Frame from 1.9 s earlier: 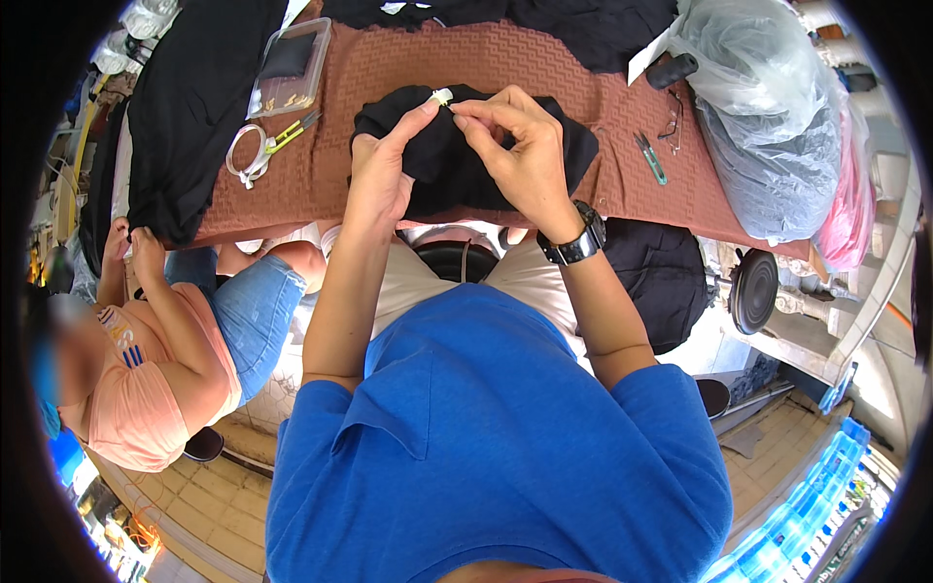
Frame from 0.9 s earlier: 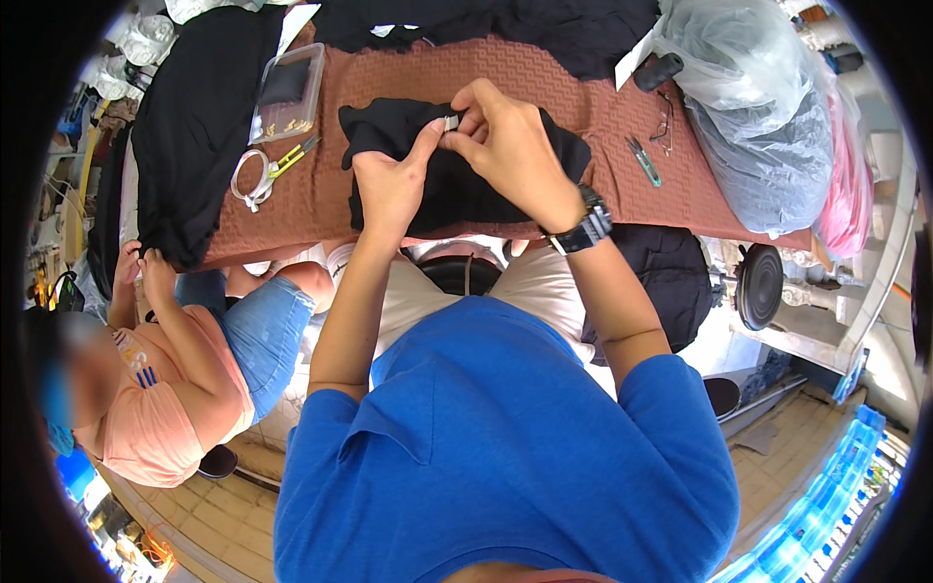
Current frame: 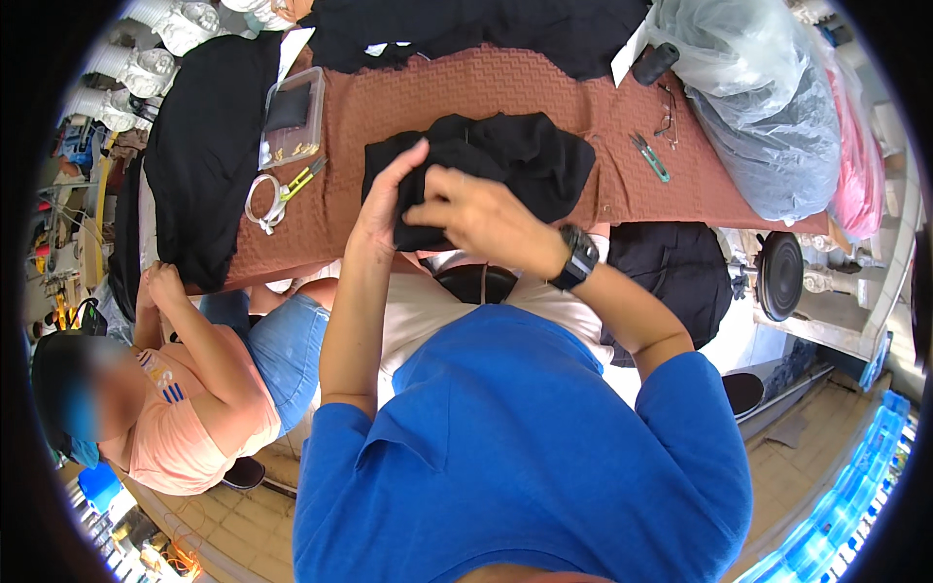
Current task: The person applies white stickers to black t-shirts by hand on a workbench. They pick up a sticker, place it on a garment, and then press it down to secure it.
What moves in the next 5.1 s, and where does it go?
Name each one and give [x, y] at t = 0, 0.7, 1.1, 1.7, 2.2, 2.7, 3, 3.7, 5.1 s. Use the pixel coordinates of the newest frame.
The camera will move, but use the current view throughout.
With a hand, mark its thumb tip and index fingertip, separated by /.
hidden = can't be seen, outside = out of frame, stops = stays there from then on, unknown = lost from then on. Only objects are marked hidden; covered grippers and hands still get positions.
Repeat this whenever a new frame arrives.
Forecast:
black t-shirt: [478, 169] [467, 177] [462, 171] [462, 181] [473, 176] stops
left hand: [406, 143]/[443, 153] [402, 150]/[416, 143] [393, 148]/[414, 134] [441, 158]/[424, 150] [462, 162]/[450, 160] [464, 159]/[456, 161] [463, 155]/[457, 157] [474, 140]/[480, 144] [435, 143]/[436, 145]
right hand: [432, 233]/[427, 215] [469, 151]/[474, 141] [487, 135]/[490, 119] [451, 106]/[455, 103] [327, 345]/[328, 331] [325, 452]/[327, 435] [330, 485]/[336, 462] [372, 460]/[371, 448] [454, 163]/[453, 153]

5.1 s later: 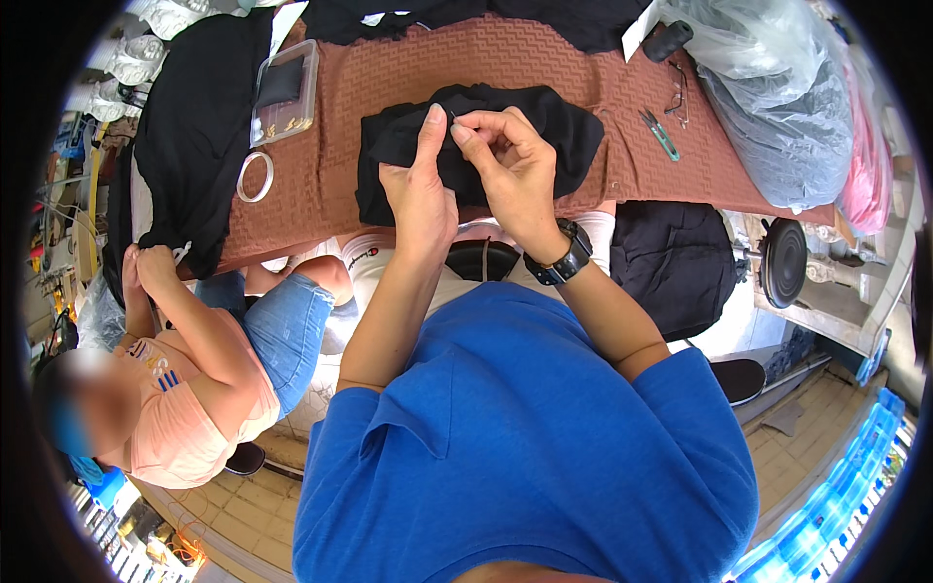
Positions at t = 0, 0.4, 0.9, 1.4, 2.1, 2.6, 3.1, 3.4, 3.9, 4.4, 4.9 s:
sewing needle with thread: [452, 118] [452, 119] [450, 118] [446, 120] [442, 121] [445, 111] [454, 106] [448, 107] [458, 101] [457, 113] [442, 145]
left hand: [436, 113]/[438, 115] [437, 114]/[439, 120] [435, 115]/[438, 123] [433, 116]/[435, 122] [430, 116]/[433, 124] [417, 114]/[427, 111] [415, 120]/[428, 142] [413, 121]/[425, 131] [465, 124]/[457, 119] [461, 123]/[450, 119] [445, 115]/[434, 118]
right hand: [457, 134]/[456, 124] [455, 135]/[455, 128] [452, 135]/[452, 128] [450, 135]/[448, 126] [447, 131]/[446, 127] [463, 112]/[476, 108] [456, 135]/[464, 123] [459, 122]/[465, 125] [458, 99]/[467, 95] [453, 102]/[462, 95] [455, 149]/[469, 147]

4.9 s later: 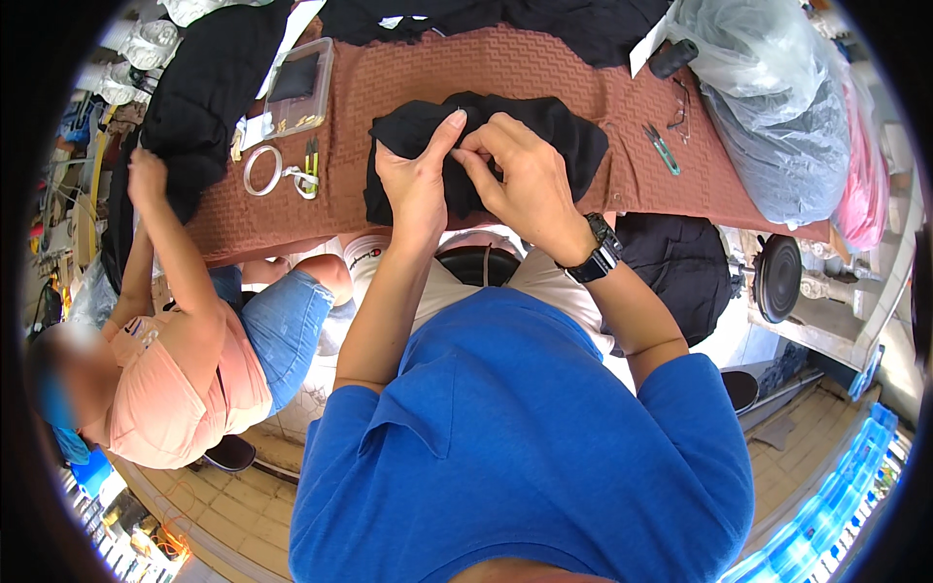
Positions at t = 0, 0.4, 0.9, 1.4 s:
sewing needle with thread: [453, 149] [453, 108] [507, 12] hidden
left hand: [458, 119]/[447, 121] [457, 123]/[442, 120] [461, 128]/[431, 121] [459, 152]/[428, 137]
right hand: [466, 153]/[480, 152] [467, 136]/[478, 117] outside/[503, 2] outside

